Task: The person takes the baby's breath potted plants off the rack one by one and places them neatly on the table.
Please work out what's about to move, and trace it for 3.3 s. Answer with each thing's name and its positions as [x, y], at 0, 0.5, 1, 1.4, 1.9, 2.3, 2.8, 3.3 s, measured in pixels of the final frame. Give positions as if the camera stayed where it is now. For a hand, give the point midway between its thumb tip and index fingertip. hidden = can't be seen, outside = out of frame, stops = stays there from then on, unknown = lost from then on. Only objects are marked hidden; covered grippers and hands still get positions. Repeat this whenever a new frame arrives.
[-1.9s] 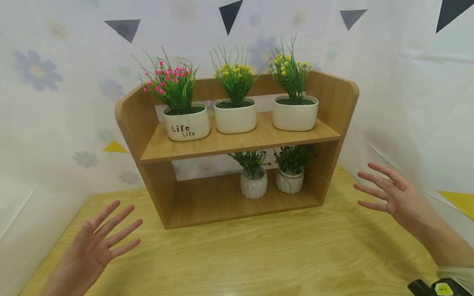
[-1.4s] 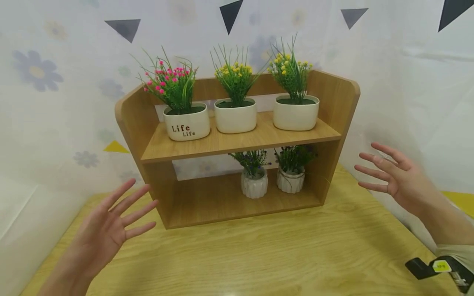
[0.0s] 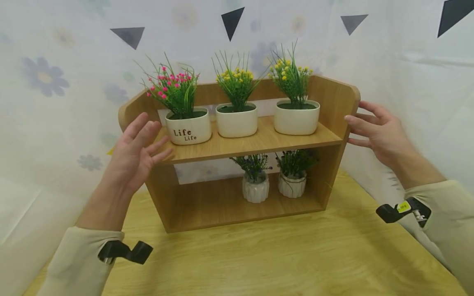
pink-flowered plant in white oval 'Life' pot: [185, 113] [185, 113] [185, 113] [185, 113] [185, 113] [186, 114] [187, 116] [183, 128]
left hand: [151, 117] [161, 112] [174, 112] [178, 114] [182, 115] [180, 115] [182, 117] [178, 129]
right hand: [354, 110] [341, 117] [341, 123] stops

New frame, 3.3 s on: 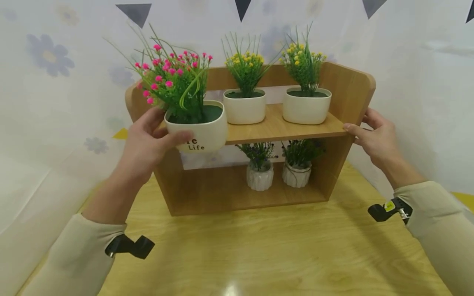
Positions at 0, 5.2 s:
pink-flowered plant in white oval 'Life' pot: [191, 113] [60, 240]

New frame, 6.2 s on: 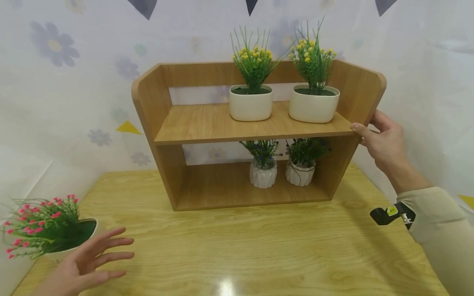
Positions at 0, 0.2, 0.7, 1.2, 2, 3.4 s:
left hand: [119, 245] [134, 234] [168, 196] [199, 153] [223, 89] [244, 92]

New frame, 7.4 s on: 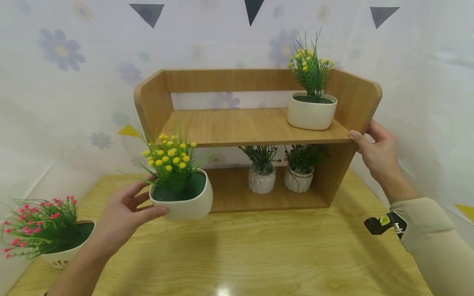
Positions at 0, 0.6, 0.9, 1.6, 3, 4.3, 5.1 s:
yellow-flowered plant in white oval pot: [177, 183] [153, 208] [147, 217] [140, 225] [136, 226] stops
left hand: [167, 192] [141, 213] [135, 221] [129, 230] [124, 232] [112, 257] [167, 241]

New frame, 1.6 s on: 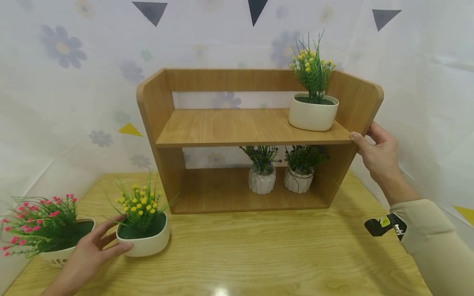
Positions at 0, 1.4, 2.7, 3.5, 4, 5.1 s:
left hand: [129, 229] [123, 231] [112, 257] [168, 240] [201, 207] [278, 125]

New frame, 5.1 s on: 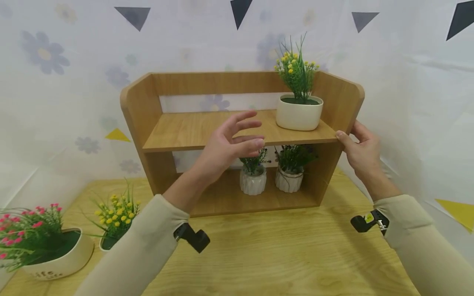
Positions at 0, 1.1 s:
left hand: [262, 126] [284, 99]

